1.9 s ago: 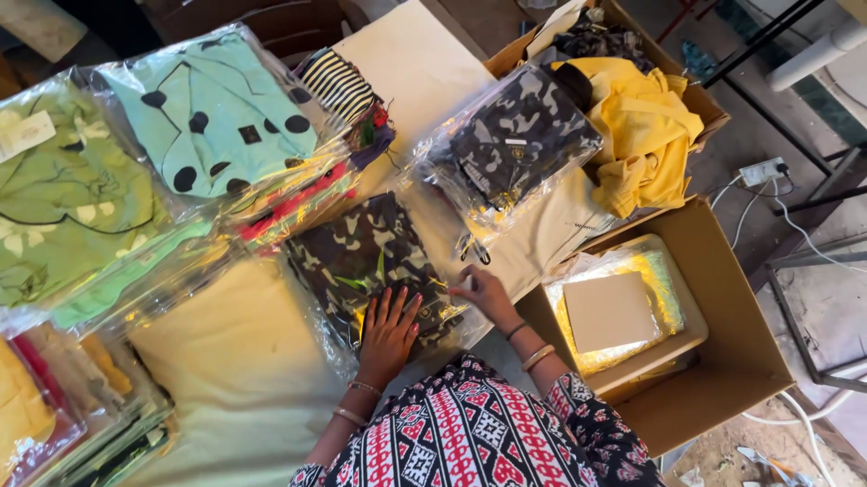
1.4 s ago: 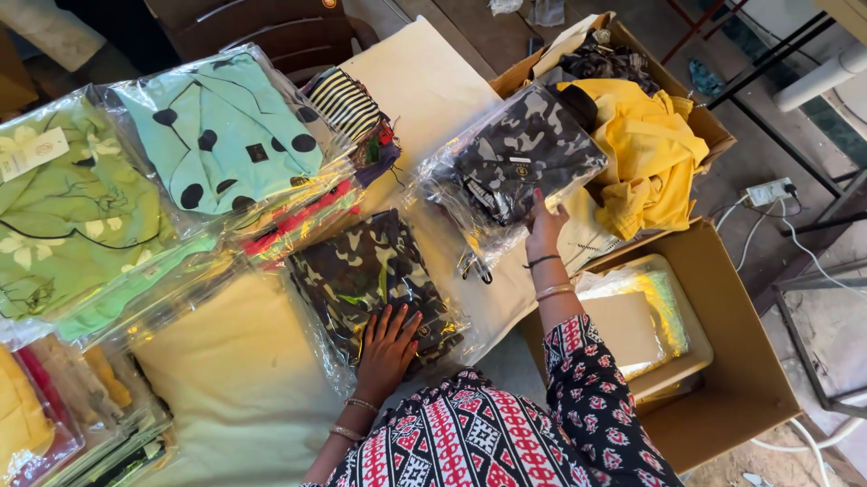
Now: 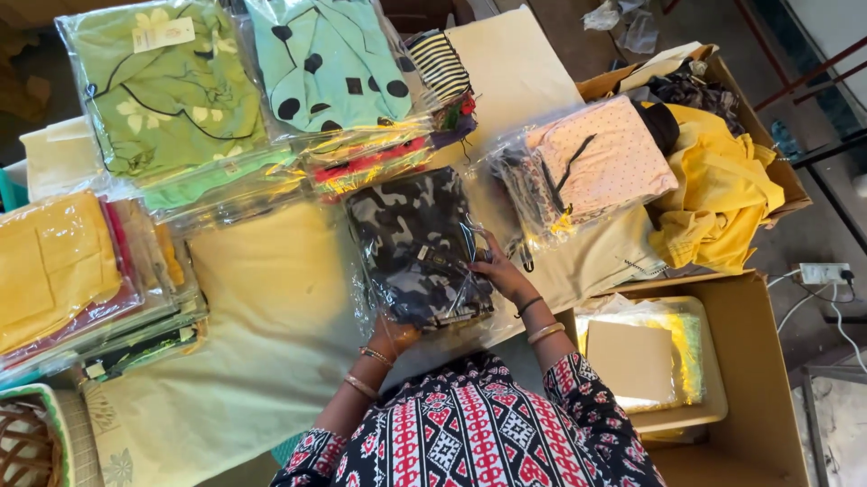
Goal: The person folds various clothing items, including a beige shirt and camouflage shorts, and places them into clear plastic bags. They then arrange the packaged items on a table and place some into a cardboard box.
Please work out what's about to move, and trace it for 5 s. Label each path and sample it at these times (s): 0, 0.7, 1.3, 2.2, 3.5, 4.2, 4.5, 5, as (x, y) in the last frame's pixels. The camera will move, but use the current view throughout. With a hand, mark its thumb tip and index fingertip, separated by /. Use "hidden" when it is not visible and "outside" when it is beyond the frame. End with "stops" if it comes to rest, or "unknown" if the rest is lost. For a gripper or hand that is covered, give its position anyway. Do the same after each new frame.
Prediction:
grey camouflage shorts in plastic bag: (415, 250) (415, 244) (418, 244) (419, 239) (415, 242) (412, 268) (431, 258) (564, 132)
left hand: (424, 313)/(428, 299) (407, 342)/(410, 313) (403, 325)/(401, 321) (424, 337)/(435, 321) (416, 311)/(356, 279) (398, 325)/(383, 305) (412, 341)/(396, 305) (537, 209)/(518, 177)
right hand: (470, 267)/(474, 228) (488, 337)/(465, 296) (491, 311)/(484, 302) (483, 299)/(487, 288) (454, 294)/(491, 257) (453, 310)/(466, 284) (476, 327)/(494, 286) (598, 208)/(611, 175)

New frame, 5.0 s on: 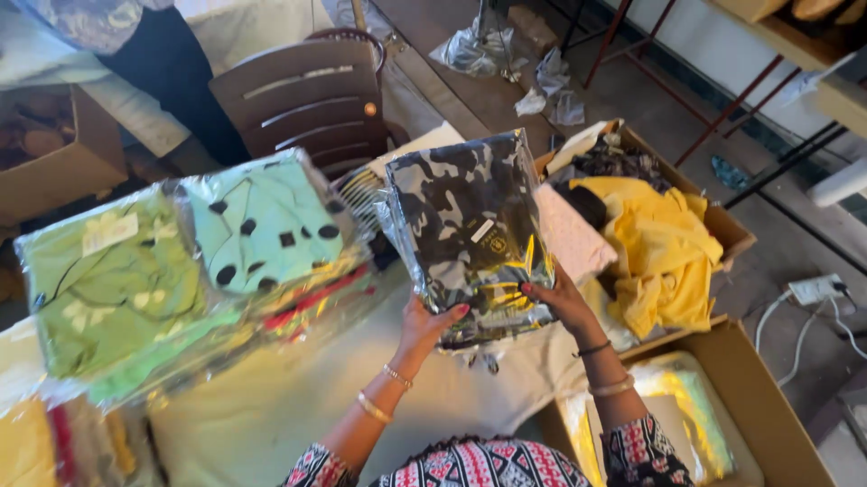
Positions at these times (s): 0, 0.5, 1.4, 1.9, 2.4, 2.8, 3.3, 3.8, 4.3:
grey camouflage shorts in plastic bag: (467, 233) (450, 130) (432, 145) (446, 153) stops
stack of bagged clothes with pink dotted shorts: (572, 237) (572, 237) (572, 237) (553, 197) (546, 227) (542, 228) (536, 231) (560, 263) (562, 289)
left hand: (464, 307)/(442, 278) (461, 182)/(438, 174) (448, 198)/(449, 181) (490, 231)/(478, 232) (489, 245)/(481, 235) (492, 256)/(489, 242) (481, 299)/(454, 280) (513, 259)/(493, 228) (512, 304)/(504, 295)
right hand: (528, 288)/(536, 252) (499, 163)/(502, 146) (475, 172)/(492, 148) (586, 297)/(596, 298) (552, 282)/(542, 282) (548, 281)/(555, 275) (556, 289)/(557, 291) (577, 305)/(580, 297) (585, 332)/(603, 326)

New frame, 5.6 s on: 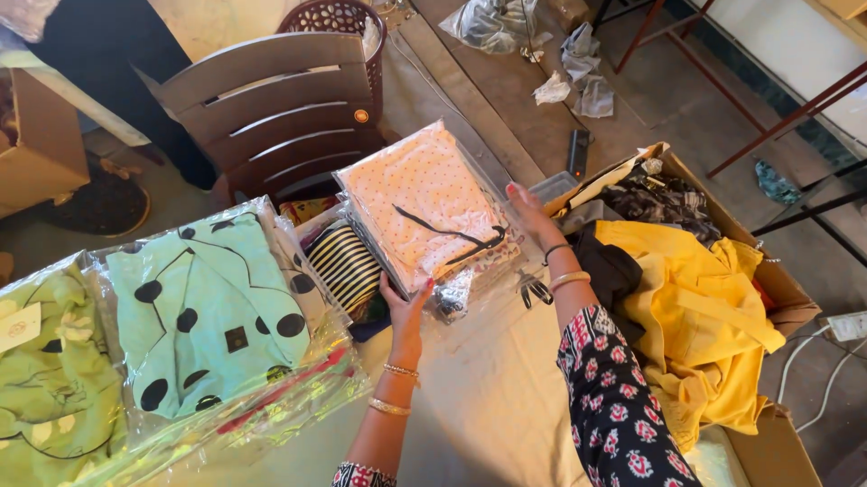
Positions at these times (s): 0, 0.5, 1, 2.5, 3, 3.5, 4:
stack of bagged clothes with pink dotted shorts: (428, 210) (440, 212) (446, 218) stops
yellow garment: (698, 345) (698, 345) (698, 345) (698, 345) (678, 338) (657, 438) outside
left hand: (428, 284)/(389, 268) (443, 294)/(410, 266) (445, 313)/(400, 278) outside outside outside outside
right hand: (510, 189)/(512, 182) (517, 241)/(514, 230) (595, 287)/(590, 278) (587, 417)/(632, 402) (659, 395)/(685, 389) outside outside

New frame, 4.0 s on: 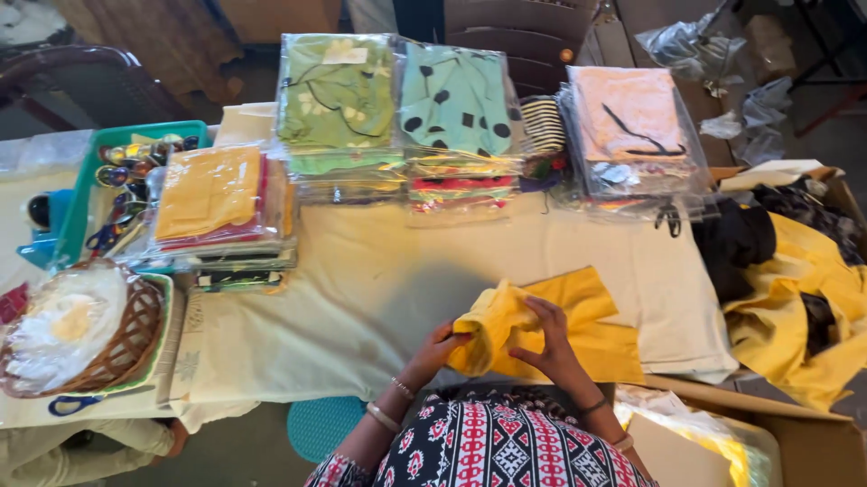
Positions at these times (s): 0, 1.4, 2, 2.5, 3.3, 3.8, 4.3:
yellow garment: (542, 329) (518, 299) (814, 235) (845, 312) stops
cardboard sheet: (671, 457) (671, 457) (671, 457) (658, 456) outside outside outside
left hand: (469, 338)/(478, 327) (532, 303)/(553, 277) (532, 342)/(545, 327) (561, 346)/(571, 326) (564, 344)/(572, 323) (557, 348)/(566, 328) (559, 351)/(567, 330)
right hand: (509, 350)/(523, 305) (529, 349)/(524, 341) (807, 266)/(838, 262) (651, 480)/outside outside outside (656, 478)/outside

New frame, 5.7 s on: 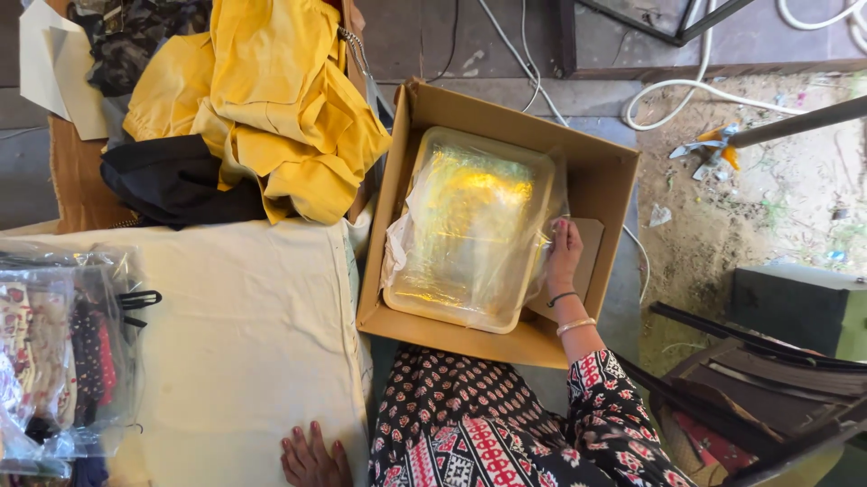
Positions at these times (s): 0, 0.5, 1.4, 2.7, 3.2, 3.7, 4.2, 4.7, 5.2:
clear plastic bag: (485, 230) (466, 235) (456, 300) (490, 228) (550, 246) (285, 437) outside outside outside
left hand: (337, 438)/(314, 422) (361, 399)/(353, 385) (410, 352)/(423, 337) (402, 305)/(414, 282) (451, 329)/(441, 294) outside/(289, 457) outside outside outside
right hand: (564, 221)/(553, 227) (536, 242)/(528, 246) (469, 234)/(492, 219) (555, 244)/(557, 232) (566, 284)/(564, 274) (324, 432)/(310, 422) outside outside outside

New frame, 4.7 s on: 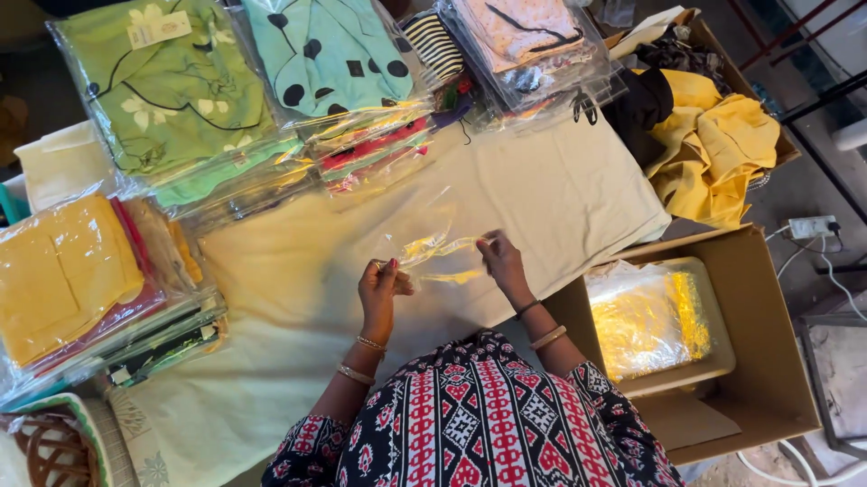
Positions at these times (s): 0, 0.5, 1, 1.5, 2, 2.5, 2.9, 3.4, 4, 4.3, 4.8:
clear plastic bag: (436, 250) (444, 234) (424, 229) (434, 218) (427, 215) (427, 215) (427, 215) (427, 215) (427, 215) (427, 215) hidden
folded cream garment: (61, 162) (61, 162) (61, 162) (61, 162) (61, 162) (61, 162) (68, 167) (67, 174) outside outside (420, 220)
left hand: (392, 262)/(394, 272) (468, 277)/(468, 253) (440, 312)/(432, 282) (312, 285)/(311, 278) (49, 143)/(28, 133) (119, 164)/(120, 129) (125, 164)/(128, 142) (125, 186)/(128, 173) outside outside (365, 240)/(360, 228)
right hand: (476, 243)/(483, 243) (467, 249)/(456, 231) (450, 235)/(443, 217) (430, 251)/(424, 220) (438, 255)/(430, 225) (454, 261)/(446, 240) (466, 266)/(457, 248) (459, 258)/(451, 243) (437, 256)/(430, 226) (427, 252)/(421, 222) (435, 257)/(430, 228)

